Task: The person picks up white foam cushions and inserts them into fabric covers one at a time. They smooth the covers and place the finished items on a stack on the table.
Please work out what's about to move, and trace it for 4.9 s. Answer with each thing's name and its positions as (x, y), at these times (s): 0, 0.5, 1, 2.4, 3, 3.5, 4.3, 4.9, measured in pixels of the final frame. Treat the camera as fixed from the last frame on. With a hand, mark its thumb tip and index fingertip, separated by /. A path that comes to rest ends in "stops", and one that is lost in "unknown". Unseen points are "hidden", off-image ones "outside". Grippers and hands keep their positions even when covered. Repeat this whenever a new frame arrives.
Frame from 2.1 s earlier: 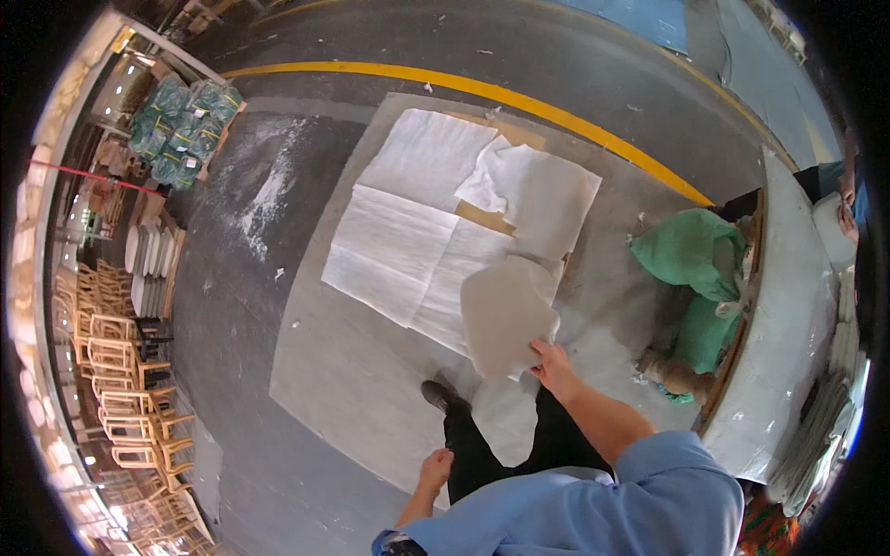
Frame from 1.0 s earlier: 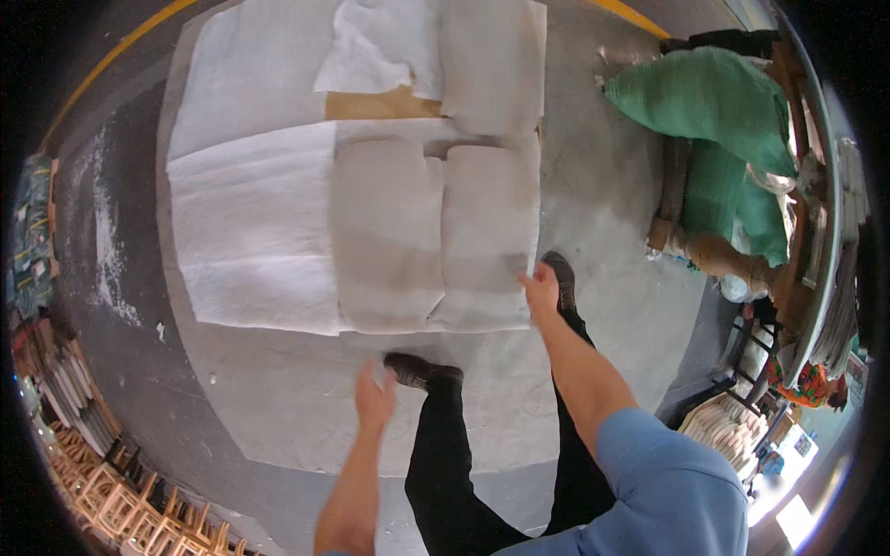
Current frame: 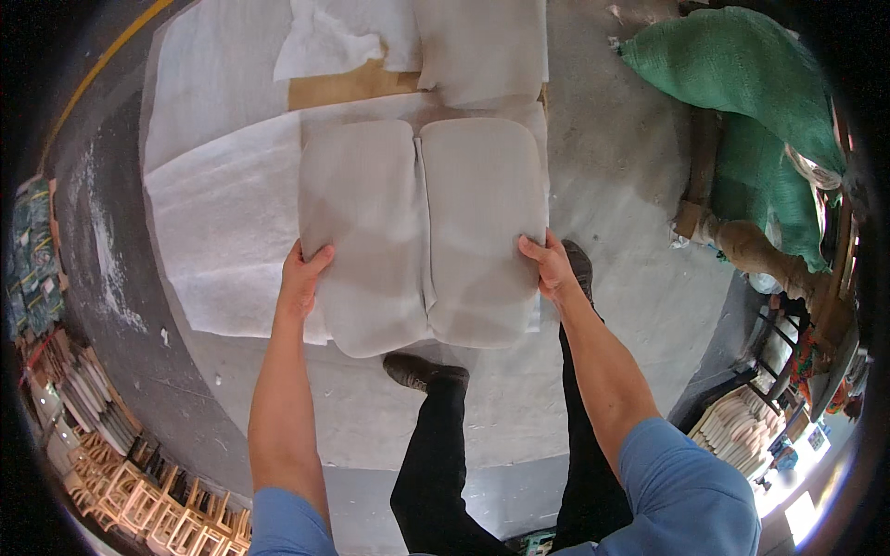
beige covered cushion: (362, 234) (365, 214) (364, 213) (378, 211) stops
beige covered cushion: (483, 229) (482, 214) (483, 216) (499, 214) stops
left hand: (334, 242)/(325, 230) (344, 226)/(309, 217) (352, 242)/(309, 216) (432, 257)/(416, 206) (554, 512)/(532, 489) (587, 534)/(573, 509) (677, 508)/(665, 506) unknown
right hand: (517, 234)/(519, 222) (510, 218)/(518, 212) (506, 225)/(516, 214) (462, 247)/(467, 180) (594, 443)/(582, 405) (685, 432)/(684, 427) (752, 437)/(752, 426) (805, 423)/(805, 414)

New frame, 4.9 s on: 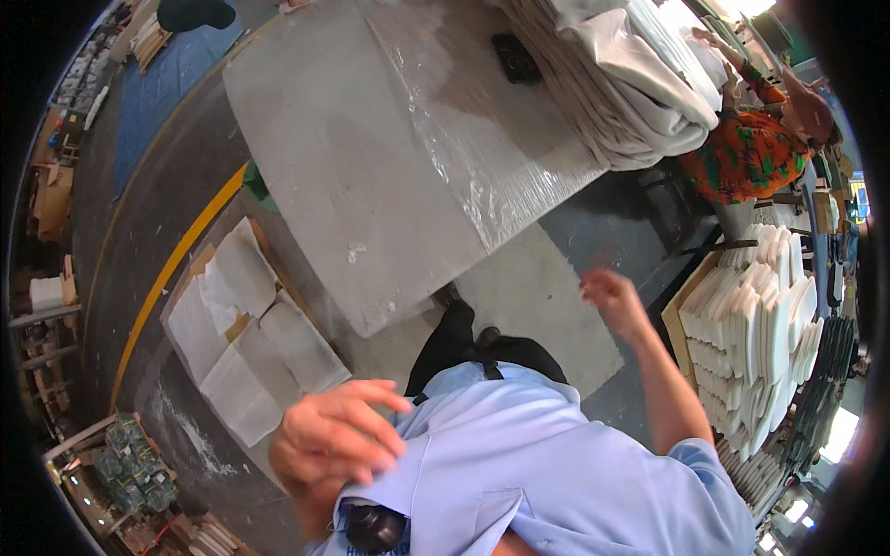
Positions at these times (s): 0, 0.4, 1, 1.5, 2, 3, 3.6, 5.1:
white foam cushion: (677, 53) (677, 53) (677, 53) (677, 53) (661, 36) (488, 81) (388, 185) (397, 182)
left hand: (375, 473)/(391, 463) (515, 546)/(530, 465) unknown
right hand: (586, 284)/(580, 274) (548, 273)/(545, 259) (709, 145)/(694, 137) (706, 115)/(700, 118) (699, 75)/(691, 85) (635, 79)/(607, 47) (456, 99)/(453, 80) (431, 176)/(405, 140)

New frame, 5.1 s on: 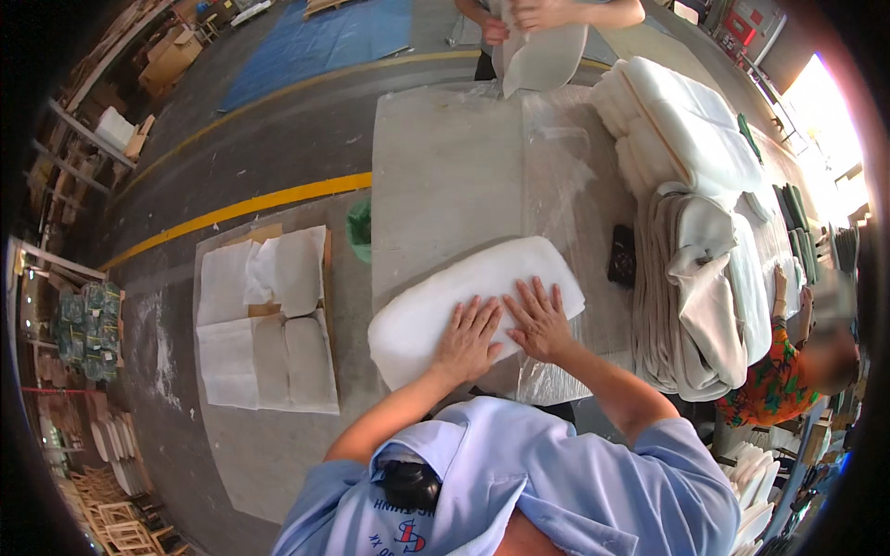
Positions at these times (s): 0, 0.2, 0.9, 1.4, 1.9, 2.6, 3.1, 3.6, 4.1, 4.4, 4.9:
clear plastic scrap: hidden hidden hidden hidden hidden hidden hidden (425, 405) (522, 428) (506, 434) (403, 382)
left hand: (501, 345)/(498, 305) (501, 350)/(488, 307) (461, 379)/(460, 358) (384, 343)/(363, 331) (339, 361)/(358, 359) (367, 380)/(392, 378) (397, 358)/(398, 356) (397, 350)/(398, 344) (388, 367)/(373, 360) (499, 439)/(503, 413) (399, 381)/(403, 371)
right hand: (505, 331)/(503, 292) (504, 335)/(502, 289) (482, 342)/(480, 296) (483, 340)/(481, 297) (550, 261)/(543, 247) (589, 280)/(581, 285) (569, 310)/(567, 320) (426, 402)/(425, 409) (520, 422)/(521, 429) (508, 430)/(500, 436) (460, 359)/(453, 326)

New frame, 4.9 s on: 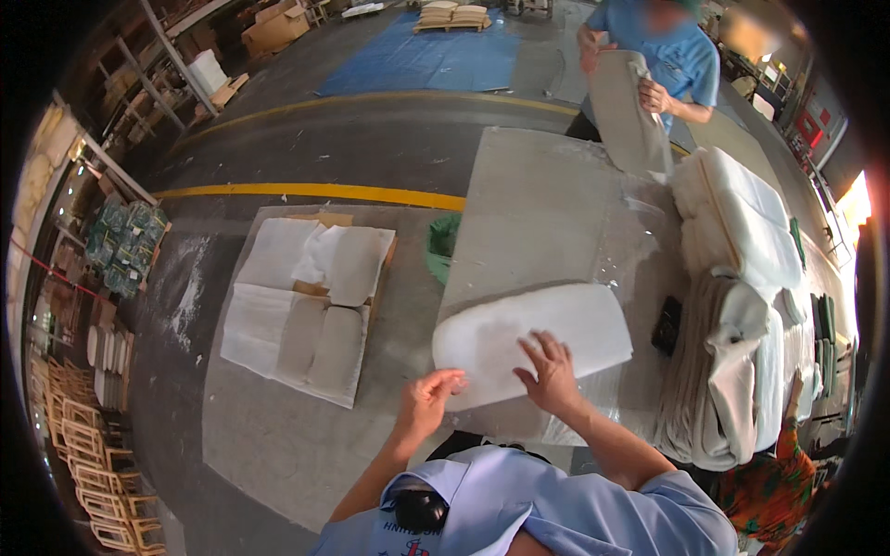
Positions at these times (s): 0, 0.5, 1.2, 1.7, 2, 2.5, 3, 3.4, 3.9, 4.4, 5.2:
white foam cushion: (531, 342) (531, 342) (531, 342) (531, 342) (532, 351) (543, 345) (557, 387) (581, 387) (574, 399) (597, 397) (536, 406)
beige fabric cover: (734, 375) (734, 375) (734, 375) (734, 375) (734, 375) (734, 375) (734, 375) (734, 375) (734, 375) (755, 399) (705, 303)
clear plastic scrap: (458, 381) (429, 260) hidden hidden hidden hidden hidden hidden hidden hidden hidden
left hand: (455, 379)/(460, 371) (424, 253)/(424, 253) (459, 259)/(455, 259) (410, 272)/(411, 271) (411, 337)/(417, 343) (399, 319)/(418, 325) (438, 344)/(438, 340) (540, 406)/(554, 358) (526, 416)/(537, 377) (538, 390)/(547, 367) (492, 409)/(517, 382)
right hand: (512, 377)/(514, 346) (510, 363)/(514, 331) (499, 373)/(503, 340) (510, 353)/(514, 324) (614, 293)/(618, 291) (650, 323)/(630, 329) (643, 389)/(622, 386) (638, 386)/(625, 382) (688, 359)/(716, 328) (779, 358)/(785, 347) (790, 268)/(770, 254)

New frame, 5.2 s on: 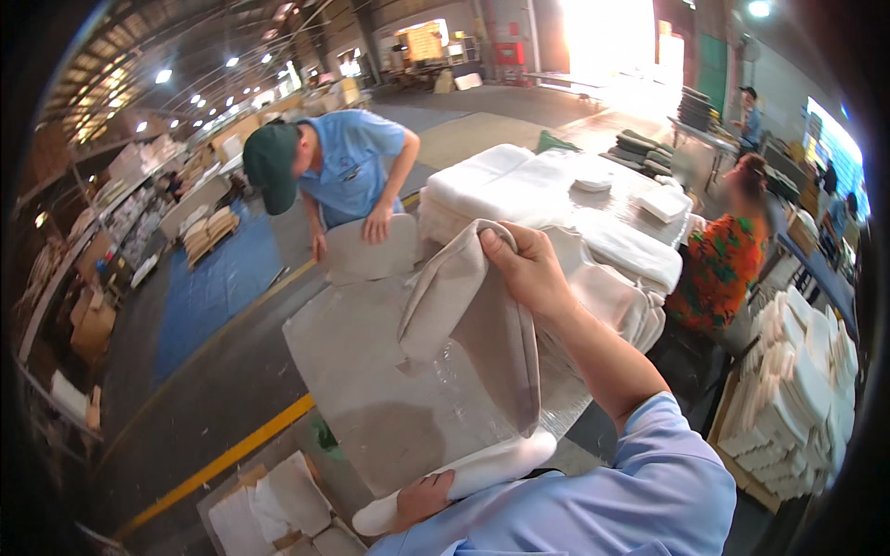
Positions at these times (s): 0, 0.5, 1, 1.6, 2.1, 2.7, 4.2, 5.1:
white foam cushion: (459, 480) (439, 489) stops
beige fabric cover: (476, 313) (447, 346) (423, 399) (434, 415) (448, 416) (434, 413) (486, 399) (433, 436)
left hand: (456, 503)/(449, 474) (413, 424)/(398, 405) (355, 431)/(352, 435) (377, 451)/(388, 419) (394, 455)/(408, 421) (372, 459)/(394, 429) (411, 448)/(427, 452) (379, 502)/(392, 490)
right hand: (483, 232)/(469, 240) (440, 282)/(427, 290) (452, 326)/(443, 338) (446, 347)/(445, 360) (471, 341)/(475, 359) (464, 371)/(458, 370) (398, 458)/(407, 457) (366, 486)/(366, 487)

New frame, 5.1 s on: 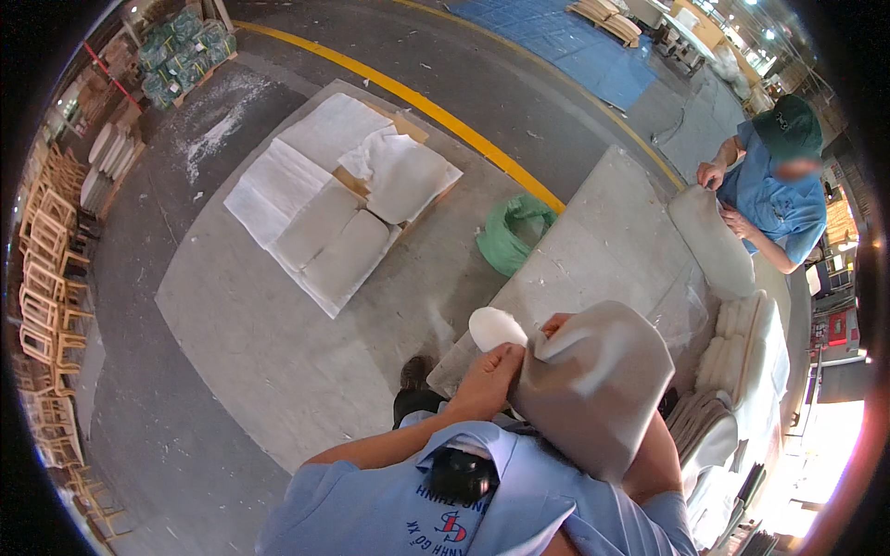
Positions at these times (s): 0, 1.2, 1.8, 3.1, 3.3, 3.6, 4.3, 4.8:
white foam cushion: (501, 334) (501, 334) (501, 334) (501, 334) (501, 334) (501, 334) (544, 451) (548, 451)
beige fabric cover: (595, 385) (532, 384) (557, 364) (529, 356) (519, 347) (569, 421) (499, 425) (497, 450)
left hand: (517, 346)/(532, 354) (462, 334)/(482, 311) (488, 327)/(504, 312) (450, 296)/(457, 297) (441, 288)/(448, 289) (438, 275)/(444, 277) (521, 427)/(535, 457) (509, 436)/(494, 458)
right hand: (551, 341)/(546, 338) (614, 404)/(598, 394) (638, 424)/(653, 408) (589, 471)/(607, 463) (571, 485)/(591, 481) (544, 484)/(560, 483) (528, 487)/(520, 470) (518, 461)/(507, 454)

